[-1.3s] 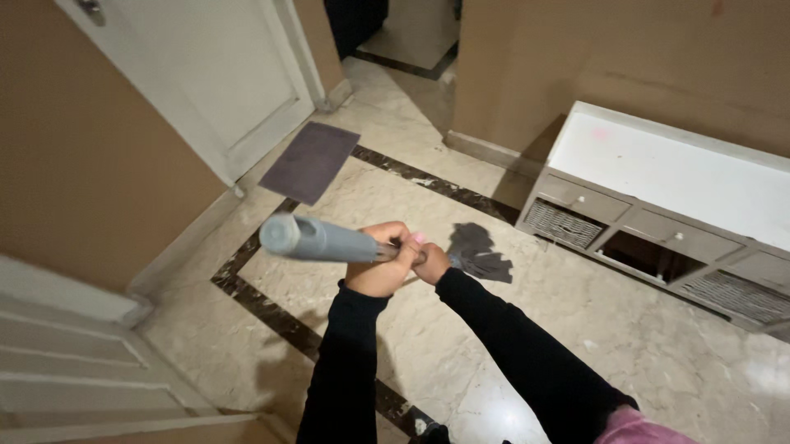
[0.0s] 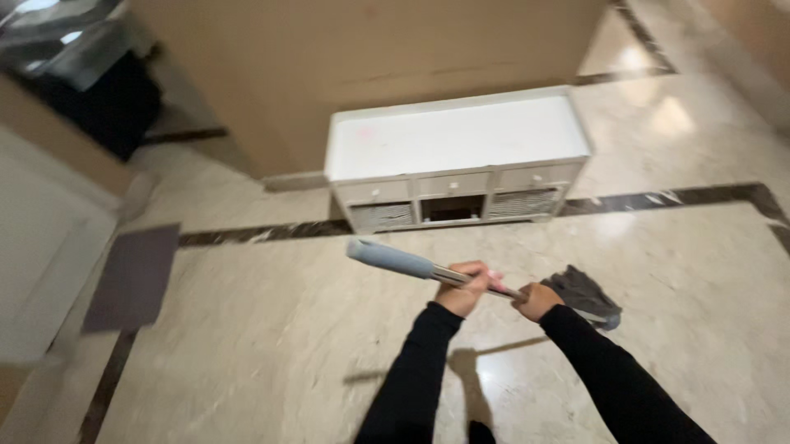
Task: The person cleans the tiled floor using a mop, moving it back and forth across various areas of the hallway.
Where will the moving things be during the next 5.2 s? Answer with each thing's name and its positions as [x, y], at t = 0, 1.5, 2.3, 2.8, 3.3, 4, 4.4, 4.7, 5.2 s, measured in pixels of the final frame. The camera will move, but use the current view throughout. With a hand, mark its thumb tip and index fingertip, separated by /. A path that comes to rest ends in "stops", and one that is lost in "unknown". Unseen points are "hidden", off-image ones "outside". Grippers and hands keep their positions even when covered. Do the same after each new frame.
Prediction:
mop with metal pole, grey grip and grey head: [509, 292] [689, 268] outside outside [765, 198] [726, 218] outside outside outside
left hand: [494, 272]/[496, 285] [727, 191]/[723, 193] outside outside outside outside outside outside outside
right hand: [511, 303]/[521, 302] [666, 293]/[668, 299] outside outside [717, 206]/[722, 223] [656, 254]/[659, 258] [788, 293]/[784, 299] outside outside

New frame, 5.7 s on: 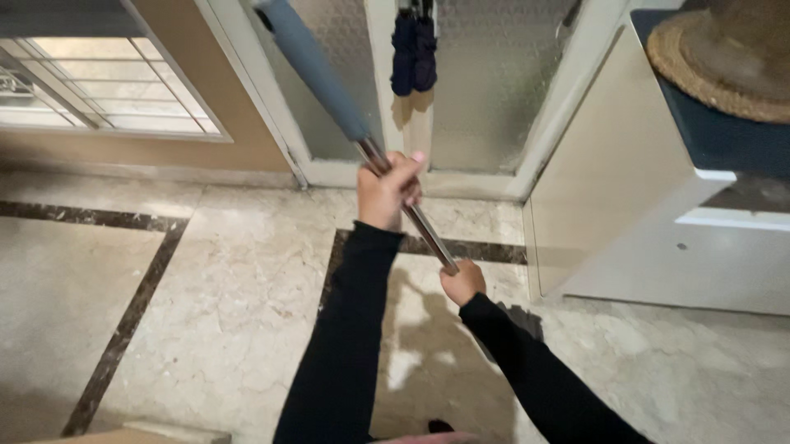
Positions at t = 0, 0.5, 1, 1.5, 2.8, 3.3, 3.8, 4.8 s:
mop with metal pole, grey grip and grey head: [439, 250] [386, 269] [230, 375] outside [342, 269] [377, 252] [370, 269] [85, 414]
left hand: [418, 155]/[400, 181] [333, 226]/[317, 256] [109, 434]/outside outside [283, 252]/[286, 268] [327, 190]/[330, 210] [305, 199]/[304, 225] outside
right hand: [443, 267]/[449, 274] [404, 272]/[408, 273] [264, 342]/[278, 343] outside [365, 270]/[370, 271] [398, 263]/[406, 274] [391, 287]/[403, 290] [151, 387]/[155, 380]

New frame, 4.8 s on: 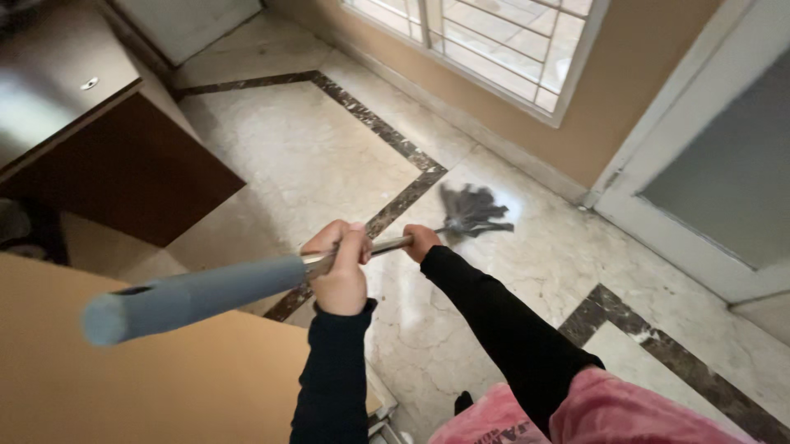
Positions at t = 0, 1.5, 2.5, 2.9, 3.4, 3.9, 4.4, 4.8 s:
mop with metal pole, grey grip and grey head: [393, 244] [622, 288] [320, 278] [378, 285] [528, 240] [523, 210] [439, 215] [308, 231]
left hand: [357, 224]/[361, 254] [600, 207]/[594, 228] [225, 261]/[230, 286] [280, 257]/[283, 265] [488, 181]/[487, 192] [489, 137]/[483, 149] [385, 161]/[386, 176] [231, 218]/[241, 234]
right hand: [402, 244]/[408, 242] [619, 314]/[628, 319] [334, 283]/[339, 272] [396, 295]/[405, 291] [531, 263]/[539, 265] [526, 237]/[537, 246] [458, 238]/[466, 238] [333, 237]/[330, 236]

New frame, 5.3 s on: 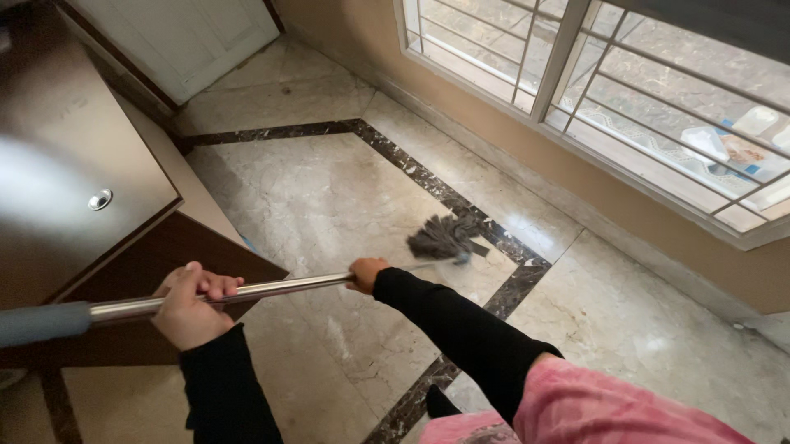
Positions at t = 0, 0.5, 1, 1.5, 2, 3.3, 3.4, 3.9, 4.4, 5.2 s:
mop with metal pole, grey grip and grey head: [323, 280] [504, 232] [645, 307] [561, 218] [386, 186] [516, 224] [555, 237] [600, 235] [480, 155] [342, 177]
left hand: [191, 265]/[197, 285] [443, 163]/[444, 184] [628, 228]/[619, 235] [537, 141]/[525, 157] [319, 146]/[321, 168] [470, 161]/[468, 177] [525, 173]/[520, 188] [612, 140]/[598, 154] [438, 73]/[432, 93] [319, 132]/[324, 156]
right hand: [348, 287]/[355, 282] [507, 257]/[513, 255] [628, 328]/[642, 335] [559, 242]/[569, 253] [416, 200]/[415, 193] [519, 249]/[529, 250] [554, 262]/[565, 267] [588, 266]/[590, 273] [494, 175]/[497, 188] [347, 202]/[352, 194]

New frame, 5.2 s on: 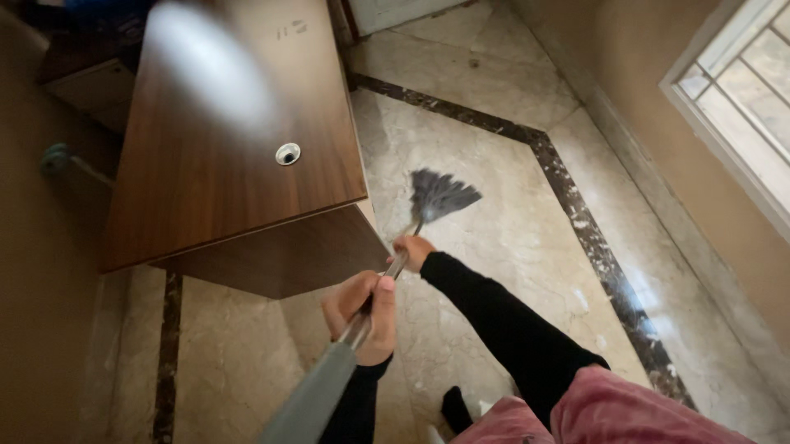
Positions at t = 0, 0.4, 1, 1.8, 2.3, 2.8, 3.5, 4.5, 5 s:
mop with metal pole, grey grip and grey head: [395, 266] [439, 276] [546, 288] outside outside [245, 420] [445, 245] [202, 443] [214, 441]
left hand: [387, 276]/[377, 303] [428, 254]/[430, 273] [507, 251]/[511, 263] outside outside outside [376, 229]/[384, 244] outside outside
right hand: [390, 262]/[400, 255] [445, 278]/[447, 273] [545, 297]/[554, 295] [257, 403]/[261, 392] outside [295, 388]/[298, 378] [461, 253]/[463, 242] [223, 411]/[229, 396] [274, 400]/[280, 384]

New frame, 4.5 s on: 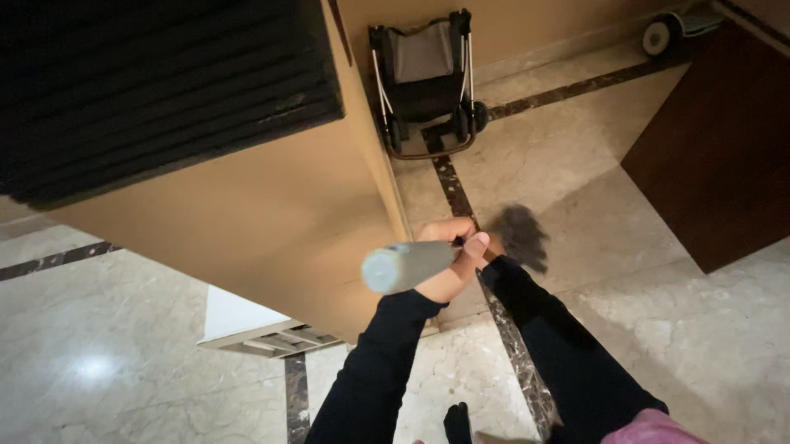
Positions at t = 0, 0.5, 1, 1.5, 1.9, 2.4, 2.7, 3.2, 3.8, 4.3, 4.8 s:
mop with metal pole, grey grip and grey head: [469, 247] [466, 253] [573, 327] [629, 430] [601, 370] [606, 380] [671, 434] outside outside [661, 443] outside
left hand: [485, 236]/[465, 253] [462, 186]/[454, 213] [586, 245]/[575, 259] [675, 344]/[655, 352] [638, 311]/[616, 326] [689, 360]/[653, 367] outside/[770, 422] outside outside outside outside
right hand: [453, 241]/[461, 241] [463, 279]/[475, 280] [555, 352]/[562, 351] outside [584, 377]/[590, 378] [574, 377]/[577, 381] [609, 427]/[617, 430] outside outside [598, 413]/[606, 421] outside

